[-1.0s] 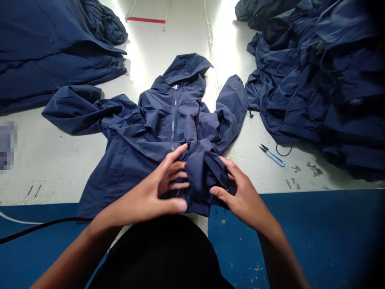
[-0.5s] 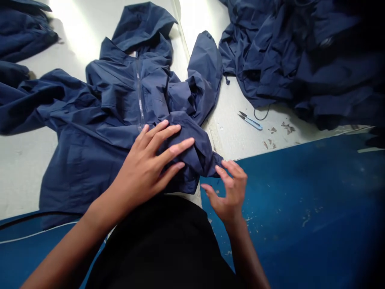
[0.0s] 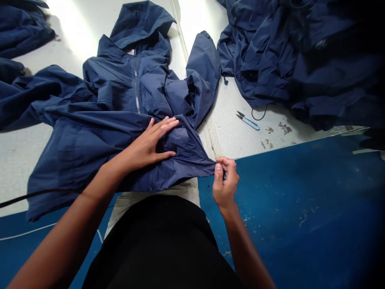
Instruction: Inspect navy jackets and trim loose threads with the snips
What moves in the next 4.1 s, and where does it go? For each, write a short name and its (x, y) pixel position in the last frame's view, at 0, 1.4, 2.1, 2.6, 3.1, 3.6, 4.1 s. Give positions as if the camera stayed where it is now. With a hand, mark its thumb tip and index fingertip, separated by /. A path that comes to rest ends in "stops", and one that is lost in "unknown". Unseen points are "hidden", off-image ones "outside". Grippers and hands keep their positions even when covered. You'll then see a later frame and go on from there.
navy hooded zip jacket: (138, 112) (132, 122) (150, 83) (150, 76) (147, 76) (147, 71) (141, 65)
left hand: (177, 154)/(180, 122) (110, 91)/(106, 77) (92, 41)/(97, 38) (96, 38)/(89, 27) (86, 28)/(91, 28) (91, 25)/(98, 33) (95, 30)/(90, 24)
right hand: (218, 167)/(214, 164) (172, 80)/(174, 70) (189, 33)/(192, 29) (190, 29)/(193, 30) (188, 34)/(192, 33) (188, 30)/(196, 33) (178, 19)/(186, 21)

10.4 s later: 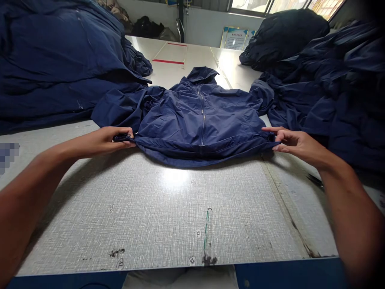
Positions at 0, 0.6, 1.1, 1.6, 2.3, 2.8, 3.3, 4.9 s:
navy hooded zip jacket: (203, 117) (200, 110) (205, 115) (213, 117) (236, 121) (226, 136) (203, 136) (203, 151)
right hand: (272, 149)/(281, 147) (274, 146)/(270, 143) (277, 145)/(277, 145) (272, 149)/(268, 148) (284, 150)/(275, 145) (307, 155)/(277, 160) (244, 146)/(241, 133) unknown

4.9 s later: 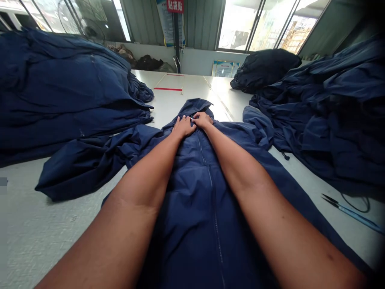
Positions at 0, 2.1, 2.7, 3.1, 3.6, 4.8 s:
navy hooded zip jacket: (206, 173) (211, 180) (208, 184) (207, 181) (208, 179) (213, 202)
left hand: (196, 127)/(192, 120) (196, 125)/(194, 119) (195, 124)/(192, 119) (192, 120)/(191, 113) (170, 102)/(171, 87) (184, 174)/(191, 149)

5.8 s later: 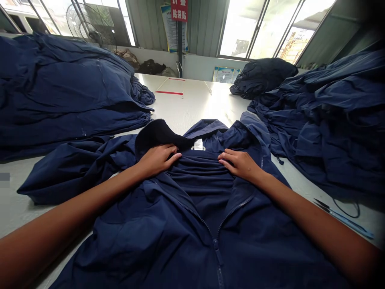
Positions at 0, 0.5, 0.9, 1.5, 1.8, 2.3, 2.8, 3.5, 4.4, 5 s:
navy hooded zip jacket: (206, 205) (207, 205) (208, 209) (208, 210) (207, 208) (206, 207) (206, 205) (201, 193) (197, 203) (198, 206)
left hand: (181, 155)/(178, 155) (202, 151)/(204, 140) (198, 165)/(201, 162) (196, 165)/(198, 166) (193, 171)/(203, 164) (193, 167)/(203, 158) (196, 170)/(195, 144) (177, 197)/(187, 182) (164, 189)/(154, 154) (154, 173)/(139, 137)
right hand: (220, 161)/(217, 160) (220, 161)/(218, 161) (221, 160)/(219, 161) (221, 159)/(219, 161) (221, 159)/(219, 161) (221, 159)/(218, 160) (217, 162)/(216, 150) (225, 222)/(214, 198) (200, 200)/(195, 174) (204, 218)/(192, 191)

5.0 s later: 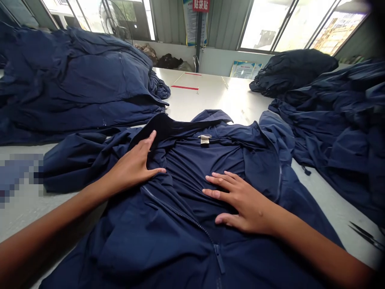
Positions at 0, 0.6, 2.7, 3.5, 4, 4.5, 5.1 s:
navy hooded zip jacket: (208, 209) (207, 206) (215, 205) (208, 204) (216, 195) (211, 215) (220, 229)
left hand: (166, 168)/(154, 130) (152, 177)/(154, 142) (242, 172)/(236, 173) (193, 124)/(191, 120) (258, 206)/(253, 202) outside outside
right hand: (214, 222)/(203, 192) (212, 208)/(211, 186) (240, 171)/(232, 170) (235, 177)/(228, 167) (239, 172)/(233, 163) (225, 255)/(225, 247) (230, 193)/(222, 187)

